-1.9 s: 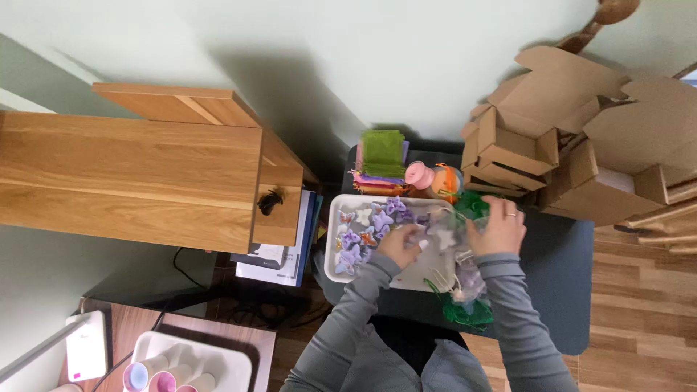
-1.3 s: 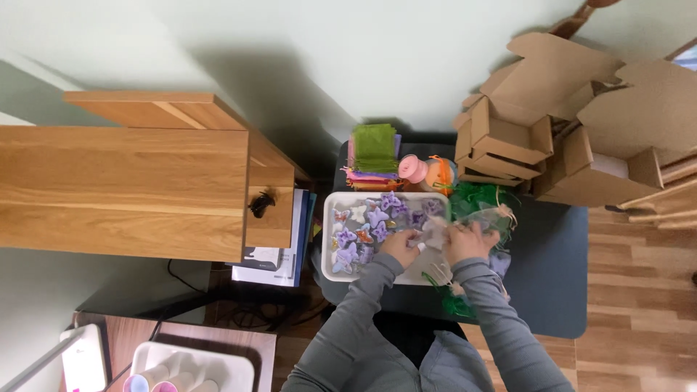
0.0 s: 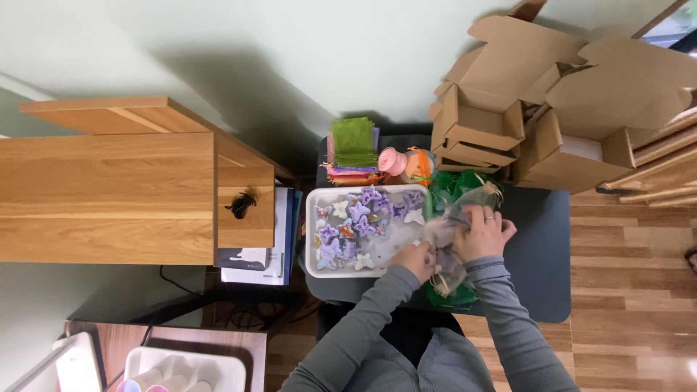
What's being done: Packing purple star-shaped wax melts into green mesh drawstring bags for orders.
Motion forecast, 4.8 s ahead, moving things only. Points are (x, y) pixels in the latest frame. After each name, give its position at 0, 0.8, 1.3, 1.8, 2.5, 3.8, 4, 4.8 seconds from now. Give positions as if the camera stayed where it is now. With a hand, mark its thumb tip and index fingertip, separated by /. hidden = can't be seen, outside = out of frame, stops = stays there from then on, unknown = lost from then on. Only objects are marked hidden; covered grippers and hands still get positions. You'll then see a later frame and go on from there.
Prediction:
green mesh drawstring bag: (353, 142) (353, 142) (353, 142) (351, 139) (398, 181) (398, 220) (392, 226) (368, 221)
left hand: (435, 267)/(431, 253) (392, 229)/(387, 216) (344, 173)/(325, 153) (341, 166)/(328, 147) (383, 197)/(377, 192) (391, 247)/(379, 202) (398, 249)/(386, 200) (378, 236)/(351, 196)
right hand: (462, 226)/(466, 212) (407, 217)/(405, 214) (360, 157)/(357, 148) (355, 153)/(357, 155) (389, 203)/(392, 198) (392, 235)/(392, 211) (388, 238)/(388, 222) (399, 220)/(399, 200)

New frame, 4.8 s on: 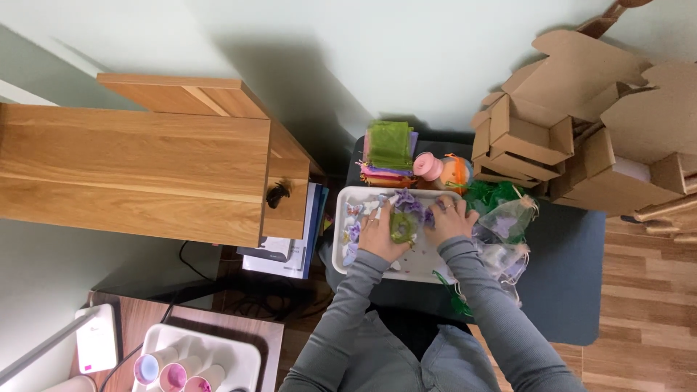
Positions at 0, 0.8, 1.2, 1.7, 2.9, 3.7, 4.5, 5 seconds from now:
green mesh drawstring bag: (402, 226) (411, 227) (413, 227) (413, 223) (427, 229) (420, 226) (460, 220) (500, 216)
left hand: (410, 242)/(387, 200) (417, 240)/(402, 198) (425, 241)/(405, 196) (431, 235)/(404, 194) (394, 206)/(382, 194) (398, 201)/(387, 188) (415, 209)/(404, 198) (433, 222)/(432, 212)
right hand: (429, 229)/(432, 209) (423, 241)/(422, 215) (422, 232)/(422, 224) (425, 229)/(424, 224) (453, 225)/(446, 214) (453, 228)/(449, 210) (451, 218)/(456, 210) (494, 214)/(512, 206)

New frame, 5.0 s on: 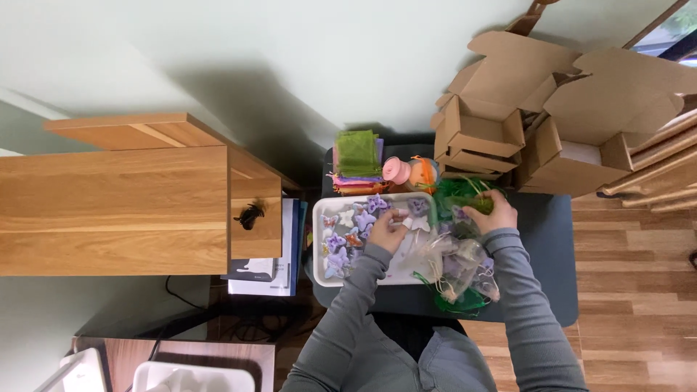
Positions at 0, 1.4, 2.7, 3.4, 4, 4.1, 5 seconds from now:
green mesh drawstring bag: (357, 154) (357, 154) (394, 180) (389, 228) (398, 243) (397, 245) (373, 236)
left hand: (409, 223)/(407, 214) (351, 187)/(345, 175) (380, 202)/(374, 202) (380, 237)/(374, 245) (397, 270)/(375, 218) (400, 271)/(376, 217) (384, 253)/(362, 219)
right hand: (465, 208)/(482, 197) (359, 170)/(361, 164) (387, 201)/(389, 195) (402, 243)/(393, 240) (402, 249)/(387, 246) (400, 249)/(386, 245) (413, 211)/(424, 196)

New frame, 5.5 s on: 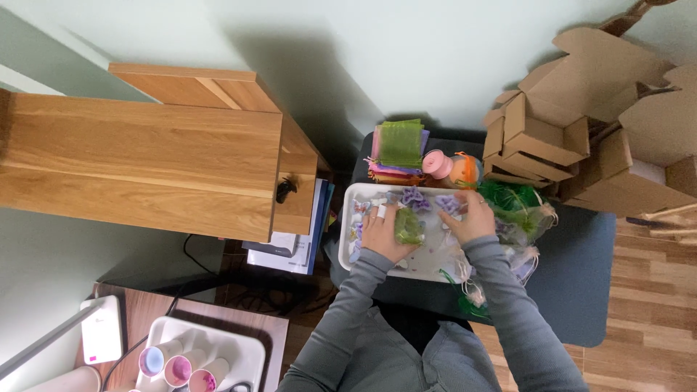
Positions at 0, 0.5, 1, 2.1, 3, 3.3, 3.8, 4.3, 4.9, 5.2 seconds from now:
green mesh drawstring bag: (408, 226) (417, 229) (417, 239) (435, 223) (441, 213) (438, 230) (457, 229) (495, 238) (495, 239) (507, 232)
purple star-shaped wax melt: (449, 204) (431, 231) hidden (432, 241) hidden hidden (449, 236) hidden hidden hidden
left hand: (418, 246)/(399, 208) (432, 246)/(411, 209) (431, 238)/(414, 216) (413, 212)/(412, 211) (392, 199)/(386, 181) (400, 196)/(393, 178) (444, 249)/(450, 233) (467, 260)/(465, 248) (469, 279)/(467, 263) (455, 259)/(455, 245)
right hand: (441, 215)/(458, 197) (430, 241)/(428, 217) (435, 241)/(424, 232) (467, 208)/(459, 207) (508, 202)/(494, 208) (496, 201)/(484, 208) (521, 202)/(505, 204) (506, 242)/(510, 231) (507, 244)/(521, 240) (519, 236)/(537, 227)

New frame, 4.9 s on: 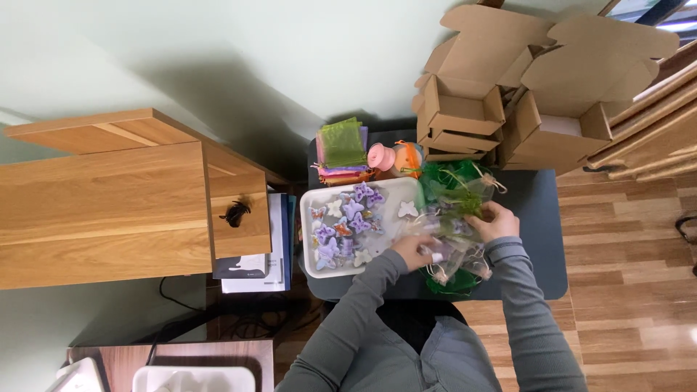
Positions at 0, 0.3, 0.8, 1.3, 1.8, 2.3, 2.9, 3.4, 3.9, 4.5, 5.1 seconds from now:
green mesh drawstring bag: (342, 143) (342, 143) (342, 143) (342, 143) (336, 142) (370, 160) (385, 201) (377, 206) (375, 205) (360, 217) (348, 221)
left hand: (439, 259)/(436, 244) (422, 243)/(421, 230) (350, 190)/(342, 179) (336, 176)/(322, 161) (327, 164)/(306, 151) (353, 175)/(351, 170) (391, 238)/(365, 173) (384, 222)/(362, 191) (381, 218)/(360, 188) (366, 228)/(346, 202) (355, 232)/(332, 207)
right hand: (467, 217)/(480, 211) (472, 208)/(486, 196) (374, 185)/(374, 175) (343, 163)/(341, 153) (343, 149)/(344, 147) (368, 177)/(372, 168) (388, 203)/(393, 191) (384, 202)/(391, 194) (378, 214)/(375, 207) (378, 208)/(374, 198) (386, 238)/(380, 213)

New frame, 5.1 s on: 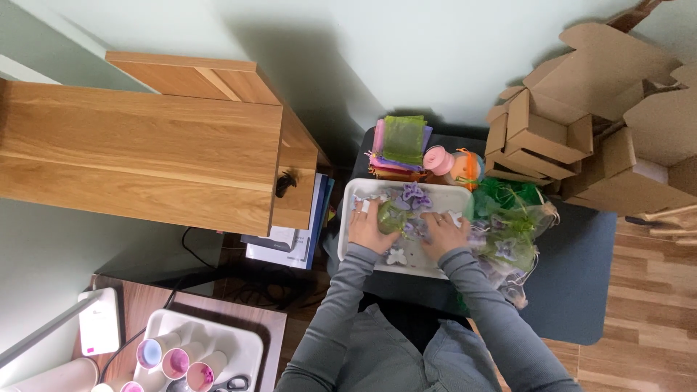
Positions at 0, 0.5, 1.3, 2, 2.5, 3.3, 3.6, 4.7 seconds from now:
green mesh drawstring bag: (392, 218) (406, 221) (419, 221) (425, 227) (430, 220) (437, 221) stops
pale star-shaped wax melt: (425, 226) (447, 209) (433, 226) hidden hidden hidden hidden (437, 232)
left hand: (398, 231)/(381, 200) (415, 237)/(398, 198) (431, 237)/(414, 195) (427, 222)/(423, 196) (422, 208)/(408, 185) (422, 209)/(410, 185) (427, 210)/(405, 181) (428, 212)/(422, 205)
right hand: (424, 244)/(424, 217) (444, 226)/(449, 196) (433, 238)/(433, 219) (442, 215)/(439, 208) (438, 217)/(441, 202) (438, 213)/(436, 204) (437, 216)/(434, 214) (461, 204)/(458, 200)

